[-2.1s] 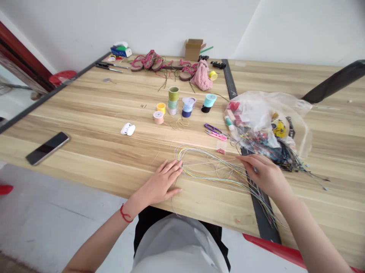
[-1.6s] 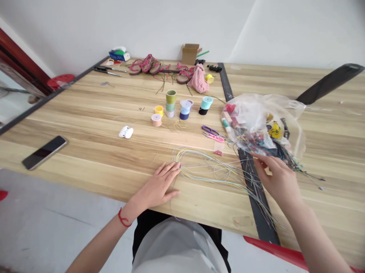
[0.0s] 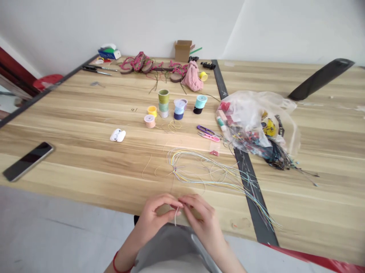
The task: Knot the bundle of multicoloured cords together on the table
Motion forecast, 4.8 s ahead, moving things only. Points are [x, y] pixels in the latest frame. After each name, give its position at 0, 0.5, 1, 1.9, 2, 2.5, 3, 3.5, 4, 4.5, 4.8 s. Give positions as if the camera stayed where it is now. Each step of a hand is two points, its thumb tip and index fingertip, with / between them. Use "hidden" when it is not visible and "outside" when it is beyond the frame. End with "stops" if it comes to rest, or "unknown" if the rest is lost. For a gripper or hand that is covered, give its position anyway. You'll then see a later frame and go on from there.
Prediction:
left hand: [179, 209]/[181, 208] [157, 188]/[161, 188] [164, 185]/[168, 190] [169, 198]/[161, 170] [161, 192]/[153, 168] [176, 188]/[178, 172] [176, 189]/[180, 172] [174, 187]/[180, 173] [172, 184]/[178, 170] [173, 184]/[178, 173] [173, 184]/[179, 174]
right hand: [184, 204]/[177, 202] [182, 201]/[177, 197] [183, 192]/[178, 190] [218, 187]/[215, 189] [239, 193]/[237, 195] [198, 186]/[194, 186] [194, 175]/[192, 178] [196, 166]/[197, 166] [181, 175]/[179, 177] [182, 175]/[181, 177] [181, 173]/[182, 175]

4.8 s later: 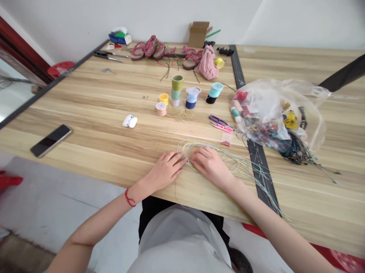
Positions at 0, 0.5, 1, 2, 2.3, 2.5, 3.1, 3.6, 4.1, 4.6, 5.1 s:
right hand: [192, 160]/[192, 162] [195, 158]/[203, 166] [192, 161]/[192, 164] [196, 162]/[195, 164] [201, 162]/[200, 164] [194, 160]/[195, 164] [202, 168]/[201, 168] [192, 156]/[194, 157] [193, 162]/[198, 166] [192, 160]/[190, 163] [190, 160]/[190, 164]

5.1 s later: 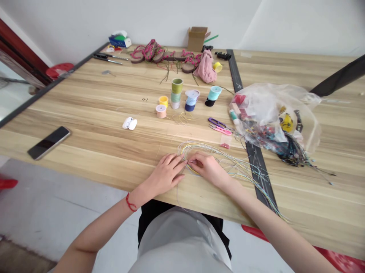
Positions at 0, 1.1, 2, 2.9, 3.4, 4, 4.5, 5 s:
left hand: [184, 175]/[188, 162] [184, 175]/[188, 163] [182, 209]/[182, 210] [180, 172]/[181, 176] [188, 178]/[190, 163] [179, 189]/[181, 161] [177, 179]/[181, 161] [188, 179]/[191, 165]
right hand: [190, 162]/[190, 166] [252, 173]/[240, 179] [190, 209]/[172, 205] [194, 176]/[188, 176] [191, 172]/[186, 174] [227, 171]/[224, 171] [248, 184]/[245, 184] [197, 169]/[196, 171]

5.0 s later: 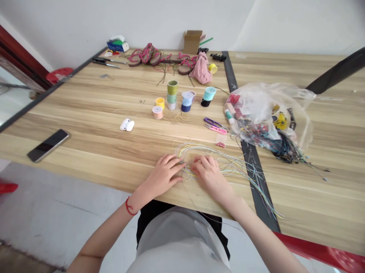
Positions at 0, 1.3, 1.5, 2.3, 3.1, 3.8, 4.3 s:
left hand: [184, 178]/[187, 165] [179, 186]/[187, 166] [177, 184]/[187, 166] [177, 183]/[190, 168] [178, 185]/[189, 166] stops
right hand: [193, 168]/[192, 170] [204, 165]/[202, 166] [208, 163]/[203, 161] [191, 168]/[188, 169] [189, 169]/[188, 171] stops

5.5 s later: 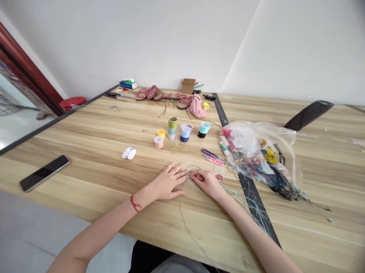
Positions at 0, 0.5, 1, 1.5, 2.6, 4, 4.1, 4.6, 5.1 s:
left hand: [186, 193]/[190, 177] [184, 193]/[190, 177] [185, 194]/[191, 175] [185, 194]/[188, 177] [181, 191]/[189, 177] [182, 184]/[182, 184] [184, 186]/[183, 183] [185, 182]/[184, 183] [184, 179]/[185, 183]
right hand: [192, 176]/[191, 179] [204, 169]/[208, 180] [190, 175]/[187, 178] [192, 176]/[190, 180] stops

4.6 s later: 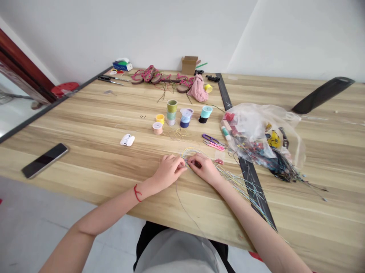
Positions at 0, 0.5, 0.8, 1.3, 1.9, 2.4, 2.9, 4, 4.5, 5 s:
left hand: [184, 167]/[183, 168] [183, 164]/[184, 167] [186, 160]/[188, 160] [182, 161]/[187, 161] [183, 163]/[183, 166] [182, 163]/[184, 167] [183, 161]/[185, 165] [181, 164]/[187, 164] stops

